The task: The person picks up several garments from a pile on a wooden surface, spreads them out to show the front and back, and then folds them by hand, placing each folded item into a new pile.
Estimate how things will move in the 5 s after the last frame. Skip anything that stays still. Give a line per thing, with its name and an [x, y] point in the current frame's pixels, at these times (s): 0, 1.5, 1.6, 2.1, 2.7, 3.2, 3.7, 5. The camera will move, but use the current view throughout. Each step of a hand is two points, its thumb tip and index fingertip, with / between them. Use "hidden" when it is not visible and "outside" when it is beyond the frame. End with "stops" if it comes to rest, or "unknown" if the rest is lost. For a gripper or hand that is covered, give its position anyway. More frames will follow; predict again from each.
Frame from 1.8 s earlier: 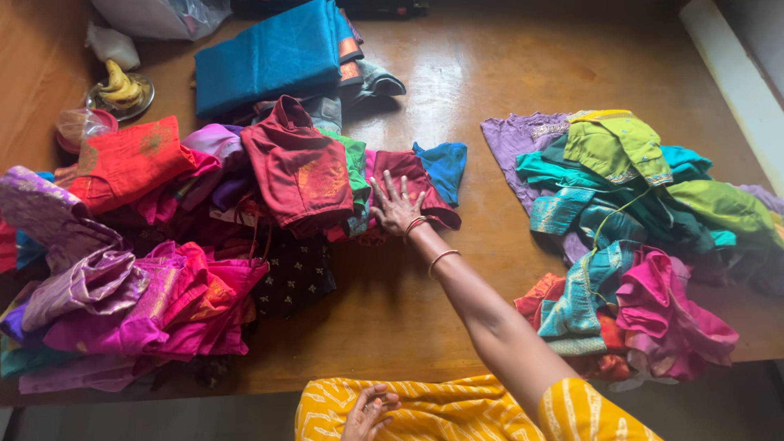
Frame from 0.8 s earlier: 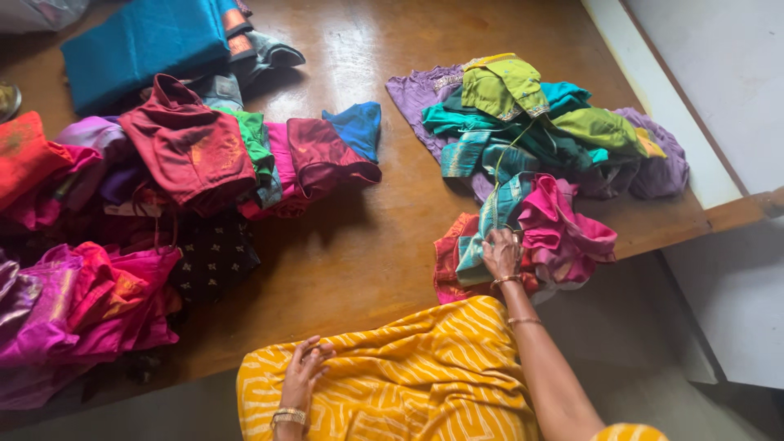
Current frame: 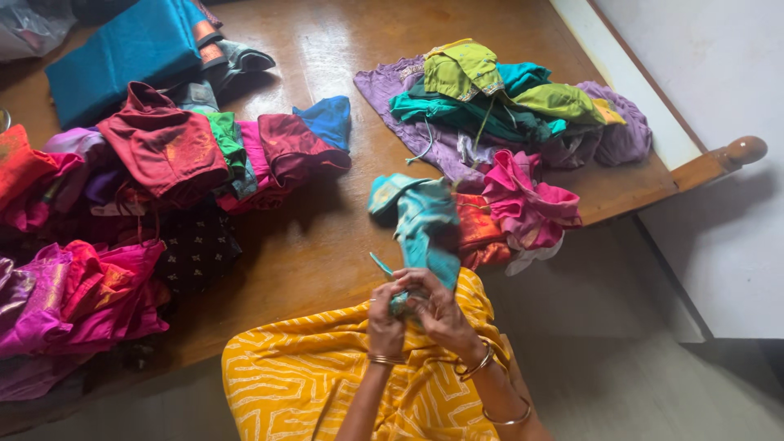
teal and gold patterned blouse: [420, 233] [340, 241] [343, 247] [342, 285] [335, 275] [325, 282] [323, 282] [336, 315]
left hand: [411, 300]/[402, 280] [218, 321]/[212, 326] [214, 327]/[206, 324] [250, 324]/[242, 312] [225, 309]/[219, 300] [249, 293]/[243, 284] [244, 297]/[238, 290] [266, 335]/[271, 312]
right hand: [409, 303]/[401, 281] [417, 220]/[422, 208] [428, 216]/[437, 201] [415, 261]/[391, 246] [432, 196]/[426, 192] [391, 248]/[395, 236] [348, 278]/[334, 258] [387, 257]/[393, 245]

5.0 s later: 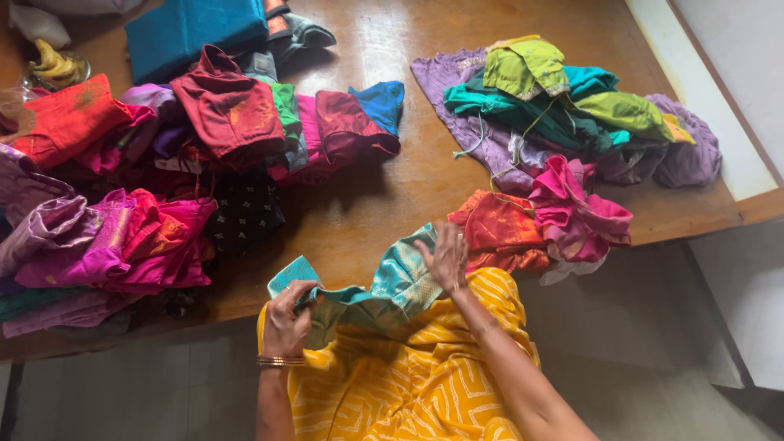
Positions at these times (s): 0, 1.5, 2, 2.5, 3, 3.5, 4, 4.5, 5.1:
teal and gold patterned blouse: [377, 294] [400, 270] [385, 242] [417, 204] [409, 230] [383, 232] [400, 229] [387, 212] [393, 215]
left hand: [307, 303]/[315, 282] [323, 299]/[315, 283] [287, 269]/[290, 256] [350, 222]/[351, 211] [392, 210]/[389, 190] [376, 198]/[372, 189] [406, 212]/[398, 200] [369, 189]/[367, 177] [327, 193]/[319, 184]
right hand: [425, 247]/[432, 236] [434, 242]/[443, 196] [455, 194]/[462, 174] [459, 160]/[456, 147] [423, 199]/[421, 185] [430, 220]/[425, 204] [430, 231]/[429, 220] [454, 244]/[452, 232] [512, 205]/[513, 186]

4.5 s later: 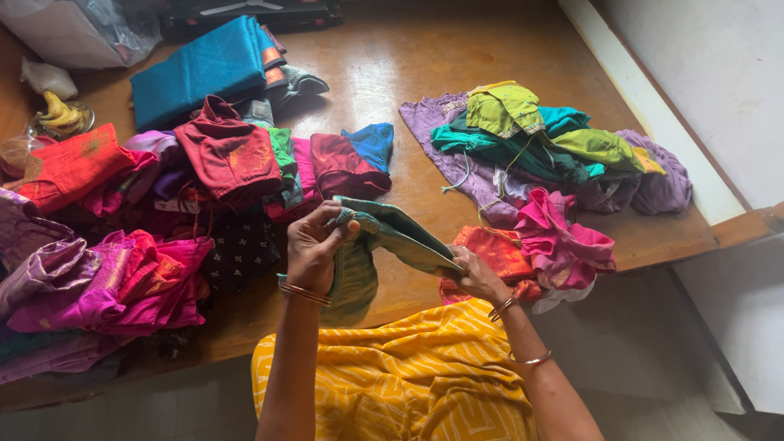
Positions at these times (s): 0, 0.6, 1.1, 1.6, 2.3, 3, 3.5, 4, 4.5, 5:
teal and gold patterned blouse: [374, 245] [379, 247] [406, 236] [431, 224] [434, 230] [445, 247] [419, 298] [422, 288] [410, 266] [417, 280]
left hand: [355, 225]/[353, 213] [316, 230]/[308, 222] [326, 220]/[306, 214] [405, 268]/[366, 234] [424, 296]/[387, 238] [430, 294]/[430, 286] [409, 299]/[410, 277] [411, 296]/[410, 273] [403, 297]/[398, 267] [404, 301]/[404, 281]
right hand: [439, 273]/[438, 261] [491, 233]/[491, 216] [492, 178]/[492, 197] [471, 134]/[463, 144] [463, 160]/[495, 113] [426, 144]/[430, 114] [430, 287]/[408, 256] [421, 250]/[410, 220] [437, 254]/[432, 253] [434, 225]/[431, 230]

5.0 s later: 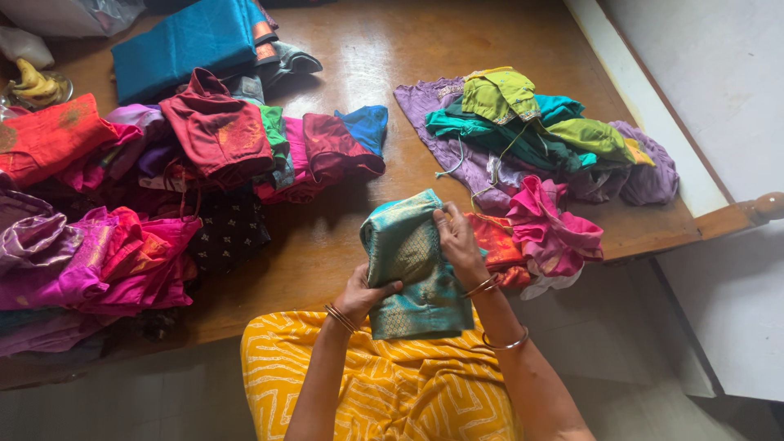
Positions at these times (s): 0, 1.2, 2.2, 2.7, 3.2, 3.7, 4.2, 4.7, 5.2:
teal and gold patterned blouse: [413, 267] [405, 309] [391, 241] [387, 241] [303, 105] [311, 134] stops
pink blouse with gold trim: [552, 227] [552, 227] [552, 227] [552, 227] [552, 227] [552, 227] [545, 216] [432, 160] [370, 228]
left hand: [400, 287]/[400, 268] [381, 309]/[392, 282] [366, 262]/[372, 248] [356, 264]/[363, 246] [303, 150]/[293, 140] [319, 173]/[299, 195] [363, 251]/[354, 248] [429, 239]/[380, 203] [368, 219]/[305, 193]
right hand: [432, 211]/[429, 217] [408, 323]/[389, 252] [395, 290]/[386, 258] [432, 249]/[437, 223] [444, 303]/[450, 285] [444, 303]/[448, 299] [516, 217]/[519, 204] [496, 172]/[492, 159] [433, 212]/[434, 203]

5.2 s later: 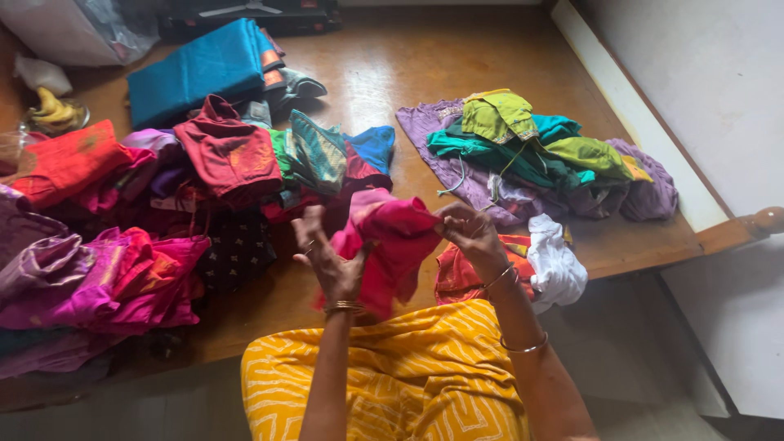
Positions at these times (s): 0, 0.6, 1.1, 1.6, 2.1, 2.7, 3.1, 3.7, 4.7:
pink blouse with gold trim: [380, 245] [377, 295] [373, 311] [429, 313] [445, 337] [438, 329] [382, 295] [429, 290] [462, 274]
left hand: [375, 236]/[314, 212] [307, 231]/[309, 229] [392, 249]/[393, 241] [494, 407]/[503, 378] [379, 291]/[361, 234] [372, 257]/[373, 248] [371, 259]/[379, 251] [368, 269]/[364, 262] [332, 265]/[339, 262]
right hand: [438, 228]/[439, 219] [475, 279]/[470, 273] [422, 303]/[408, 295] [426, 317]/[411, 309] [446, 311]/[433, 300] [452, 317]/[440, 305] [457, 292]/[464, 268] [525, 280]/[511, 262] [604, 243]/[608, 239]

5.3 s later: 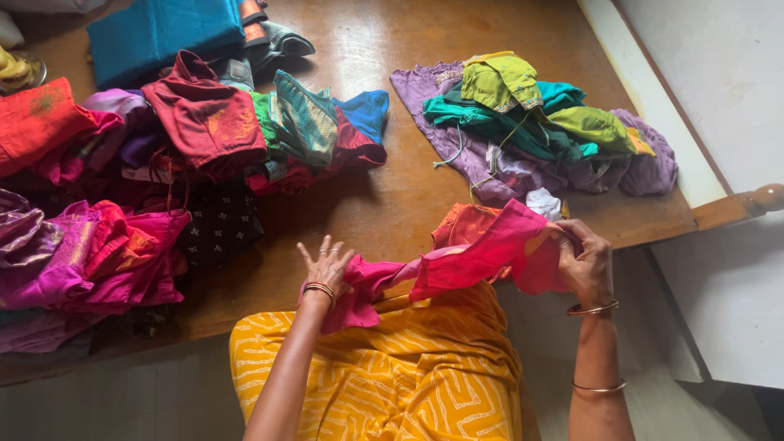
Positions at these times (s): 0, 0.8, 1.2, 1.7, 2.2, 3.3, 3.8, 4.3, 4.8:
pink blouse with gold trim: [447, 263] [430, 249] [406, 258] [372, 274] [372, 283] [370, 269] [376, 275] [376, 279] [385, 266]
left hand: [353, 287]/[350, 252] [289, 240]/[292, 219] [260, 232]/[263, 220] [254, 267]/[263, 251] [280, 296]/[288, 280] [261, 289]/[262, 274] [293, 303]/[297, 280] [289, 297]/[304, 272] [352, 253]/[352, 240]
right hand: [552, 232]/[552, 225] [582, 241]/[568, 223] [520, 221]/[509, 210] [471, 303]/[460, 294] [380, 270]/[394, 240] [413, 230]/[409, 220] [367, 227]/[355, 207] [382, 238]/[381, 229] [401, 203]/[400, 193]

